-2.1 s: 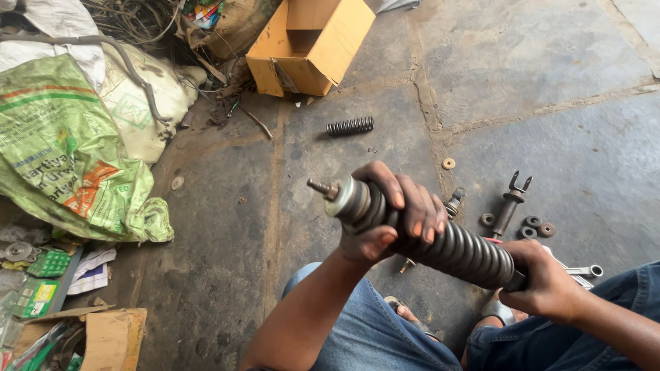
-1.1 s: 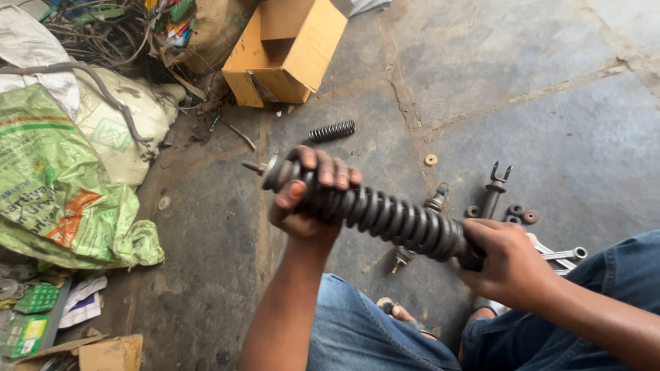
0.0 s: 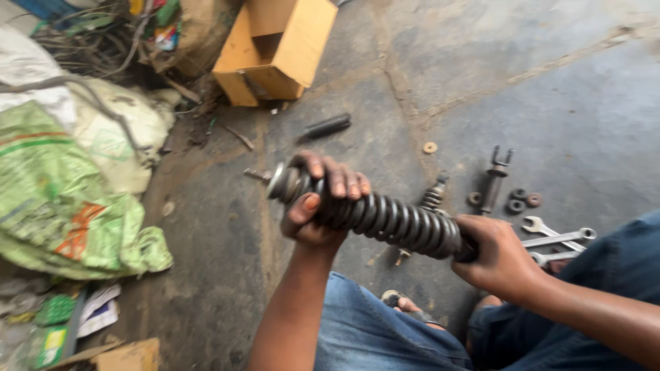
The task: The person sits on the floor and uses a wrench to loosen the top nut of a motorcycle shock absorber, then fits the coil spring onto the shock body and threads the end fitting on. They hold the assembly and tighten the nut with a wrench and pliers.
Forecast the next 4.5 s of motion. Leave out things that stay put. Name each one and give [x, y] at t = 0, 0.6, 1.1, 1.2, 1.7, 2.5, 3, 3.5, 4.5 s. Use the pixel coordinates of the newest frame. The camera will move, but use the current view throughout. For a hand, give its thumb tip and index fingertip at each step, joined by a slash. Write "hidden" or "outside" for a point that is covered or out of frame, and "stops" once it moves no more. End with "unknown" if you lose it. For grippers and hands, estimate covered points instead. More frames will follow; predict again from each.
black coil shock absorber with eye end: [371, 214] [415, 256] [391, 247] [380, 243] [387, 255] [389, 244] [398, 199] [396, 250] [397, 199]
left hand: [314, 202]/[318, 173] [407, 286]/[392, 246] [350, 297]/[330, 219] [290, 284]/[318, 218] [297, 233]/[318, 218] [301, 195]/[312, 188] [314, 176]/[318, 149] [330, 255]/[321, 246] [311, 161]/[325, 150]
right hand: [462, 262]/[451, 236] [472, 272]/[459, 241] [458, 268]/[449, 237] [456, 269]/[451, 245] [478, 318]/[456, 289] [508, 322]/[475, 320] [470, 246]/[479, 220] [490, 301]/[466, 266] [472, 251]/[469, 232]

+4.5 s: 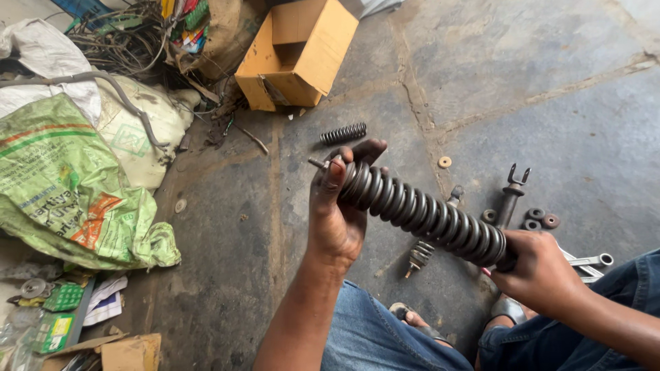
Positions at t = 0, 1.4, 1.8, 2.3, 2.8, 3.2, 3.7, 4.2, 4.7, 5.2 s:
black coil shock absorber with eye end: [418, 211] [419, 210] [418, 256] [413, 297] [419, 212] [413, 273] [412, 207] [407, 256] [405, 302] [416, 191]
left hand: [339, 168]/[351, 158] [332, 149]/[349, 137] [338, 176]/[342, 173] [333, 223]/[343, 194] [349, 147]/[351, 144] [333, 194]/[337, 196] [340, 153]/[337, 136] [315, 189]/[353, 137] [286, 291]/[301, 277] [322, 197]/[350, 147]
right hand: [489, 269]/[486, 249] [495, 276]/[493, 254] [513, 347]/[483, 326] [488, 360]/[467, 344] [489, 279]/[480, 245] outside [501, 288]/[490, 269] outside/[476, 354] outside [513, 265]/[513, 240]

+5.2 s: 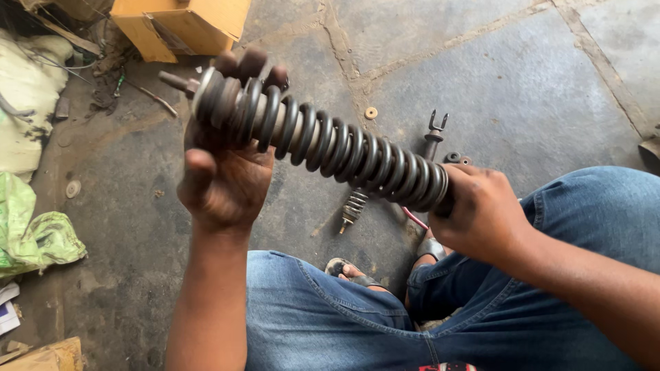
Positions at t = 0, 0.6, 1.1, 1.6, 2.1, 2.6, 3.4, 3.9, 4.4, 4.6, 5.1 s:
black coil shock absorber with eye end: [325, 144] [302, 190] [295, 262] [340, 173] [320, 173] [323, 221] [294, 227] [317, 214] [331, 168] [310, 177] [301, 193]
left hand: [191, 164]/[231, 94] [183, 187]/[226, 130] [127, 270]/[175, 241] [255, 105]/[263, 123] [225, 124]/[246, 125] [224, 156]/[249, 155] [191, 213]/[203, 207] [200, 176]/[203, 177] [263, 111]/[264, 114] [271, 126]/[271, 131] [258, 139]/[263, 144]
right hand: [429, 211]/[428, 187] [416, 264]/[407, 245] [451, 326]/[433, 324] [427, 233]/[433, 214] [411, 243]/[407, 224] [424, 315]/[399, 294] [403, 294]/[397, 277] [436, 297]/[422, 286] [420, 228]/[425, 206] [404, 256]/[402, 234] [387, 264]/[389, 246]

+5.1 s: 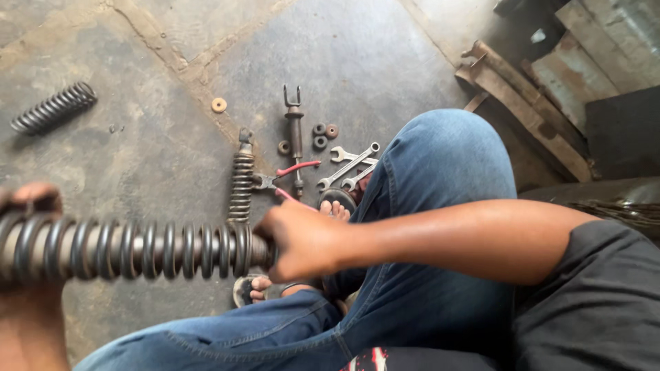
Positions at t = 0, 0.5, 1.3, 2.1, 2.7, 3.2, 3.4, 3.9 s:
black coil shock absorber with eye end: [129, 249] [109, 241] [38, 286] [84, 264] [71, 291] [103, 247] [89, 247] [143, 201]
left hand: [20, 202]/[38, 205] outside outside outside outside outside outside [160, 144]/[141, 143]
right hand: [274, 282]/[273, 257] [304, 243]/[300, 226] [312, 219]/[307, 202] [314, 212]/[307, 191] [319, 230]/[316, 214] [317, 220]/[321, 201] [307, 222]/[315, 203] [277, 237]/[278, 222]

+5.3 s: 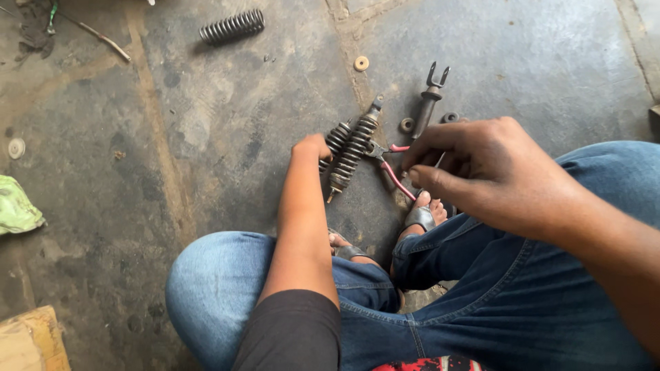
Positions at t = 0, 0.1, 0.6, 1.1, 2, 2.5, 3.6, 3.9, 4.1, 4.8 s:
black coil shock absorber with eye end: [332, 144] [332, 144] [309, 168] stops
dusty coil shock absorber with fork end: [354, 149] [354, 149] [365, 129] [380, 106] outside outside outside outside outside outside
left hand: [332, 159]/[324, 147] [335, 145]/[328, 134] [367, 153]/[351, 141] [388, 111]/[389, 107] outside outside outside outside outside outside
right hand: [411, 173]/[406, 163] [412, 172]/[407, 161] [427, 148]/[424, 140] [452, 85]/[450, 87] [511, 118]/[432, 64] [479, 109]/[440, 156] [450, 159]/[422, 137] [440, 140]/[435, 121] [443, 116]/[447, 92] [492, 83]/[520, 43]

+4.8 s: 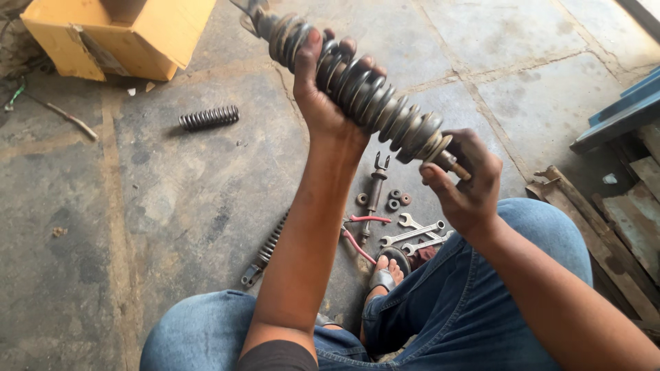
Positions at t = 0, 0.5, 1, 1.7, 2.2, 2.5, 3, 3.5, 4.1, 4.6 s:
dusty coil shock absorber with fork end: [353, 88] [366, 98] [324, 116] [312, 165] [334, 194] [330, 202] [340, 209] [310, 208] [289, 198] [312, 195]
left hand: [311, 39]/[329, 35] [337, 47]/[353, 56] [280, 78]/[299, 88] [296, 146]/[306, 148] [327, 166]/[341, 169] [323, 180]/[335, 181] [330, 227]/[334, 191] [313, 210]/[310, 190] [284, 173]/[281, 164] [325, 196]/[321, 168]
right hand: [421, 167]/[433, 145] [418, 166]/[445, 145] [351, 154]/[375, 132] [349, 213]/[349, 193] [349, 173]/[337, 173] [342, 178]/[331, 175] [336, 183]/[328, 182] [308, 179]/[301, 180] [270, 118]/[247, 118] [344, 164]/[333, 159]

